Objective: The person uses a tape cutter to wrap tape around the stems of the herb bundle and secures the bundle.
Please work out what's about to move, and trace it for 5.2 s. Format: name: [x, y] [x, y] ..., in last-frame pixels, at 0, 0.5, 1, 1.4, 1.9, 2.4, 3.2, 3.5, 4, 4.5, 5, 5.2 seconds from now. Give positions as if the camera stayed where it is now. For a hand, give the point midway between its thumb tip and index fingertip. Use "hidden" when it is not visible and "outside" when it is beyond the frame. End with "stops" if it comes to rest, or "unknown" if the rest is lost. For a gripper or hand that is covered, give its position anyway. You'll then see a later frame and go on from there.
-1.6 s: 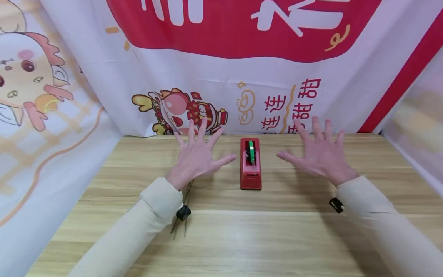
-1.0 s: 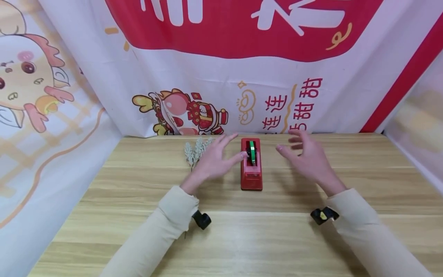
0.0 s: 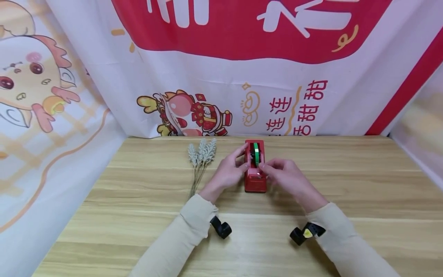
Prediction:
right hand: [257, 166] [256, 169] [254, 171] [254, 171] [254, 170] [254, 170] [254, 169] [254, 169] [254, 173] [256, 174] [257, 179] [257, 180]

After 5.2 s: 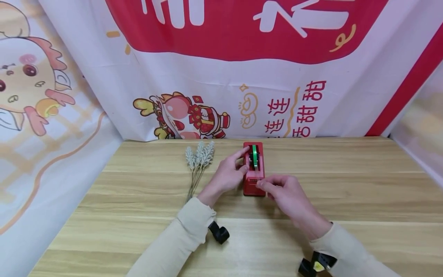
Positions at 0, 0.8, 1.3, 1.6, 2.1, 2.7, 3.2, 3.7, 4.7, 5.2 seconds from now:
clear tape strip: [257, 173] [256, 177] [255, 179] [255, 180] [257, 181] [257, 184] stops
right hand: [255, 183] [253, 188] [252, 190] [252, 193] [254, 196] [254, 198] [254, 200] [253, 203] [254, 207] [256, 205]

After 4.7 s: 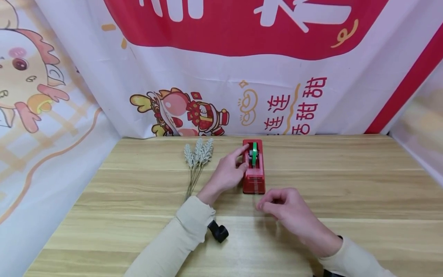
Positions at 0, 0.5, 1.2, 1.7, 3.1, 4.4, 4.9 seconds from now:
right hand: [254, 206] [256, 203] [257, 203] [259, 202] [256, 210] [259, 220] [258, 221]

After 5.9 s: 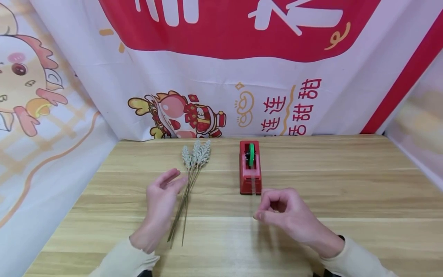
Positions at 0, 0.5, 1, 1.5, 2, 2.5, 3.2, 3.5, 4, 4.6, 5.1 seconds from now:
dried herb bundle: [192, 175] [192, 175] [192, 175] [191, 178] [189, 174] [189, 170] [192, 169] [194, 172] [200, 176] [236, 184] [279, 185]
clear tape strip: [253, 192] [253, 191] [254, 192] [253, 192] [253, 192] [254, 191] [259, 181] [265, 166] [267, 144] [261, 137] [260, 144]
left hand: [180, 172] [184, 185] [184, 188] [185, 192] [177, 188] [171, 187] [167, 184] [165, 185] [167, 185] [197, 187] [238, 189]
right hand: [254, 216] [254, 216] [254, 217] [254, 217] [254, 216] [254, 213] [266, 193] [274, 174] [279, 131] [266, 119] [264, 132]

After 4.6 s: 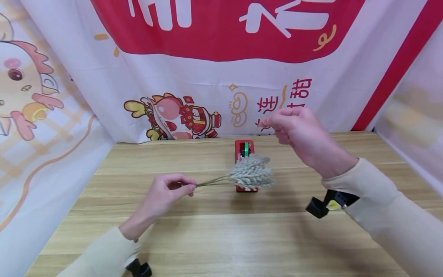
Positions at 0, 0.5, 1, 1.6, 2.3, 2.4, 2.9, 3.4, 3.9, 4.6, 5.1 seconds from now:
dried herb bundle: [228, 178] [267, 178] [276, 182] [285, 187] [282, 196] [282, 192] [282, 194] [282, 195] [282, 198] [283, 193] [282, 191]
clear tape strip: [253, 135] [253, 142] [254, 155] [252, 173] [251, 183] stops
left hand: [194, 186] [233, 186] [241, 190] [241, 196] [243, 202] [244, 201] [244, 202] [246, 204] [245, 206] [246, 205] [245, 202]
right hand: [258, 118] [256, 131] [256, 154] [253, 184] [251, 202] [251, 204] [250, 206] [251, 202] [251, 205] [251, 197] [251, 194]

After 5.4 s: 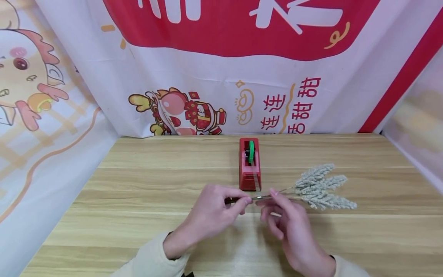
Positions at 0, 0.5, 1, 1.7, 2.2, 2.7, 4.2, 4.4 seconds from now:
dried herb bundle: [288, 192] [286, 201] [282, 206] [275, 208] [275, 206] [275, 206] [273, 202] [272, 202]
right hand: [260, 197] [263, 201] [269, 200] [267, 208] [269, 208] [269, 209] [267, 204] [267, 205]

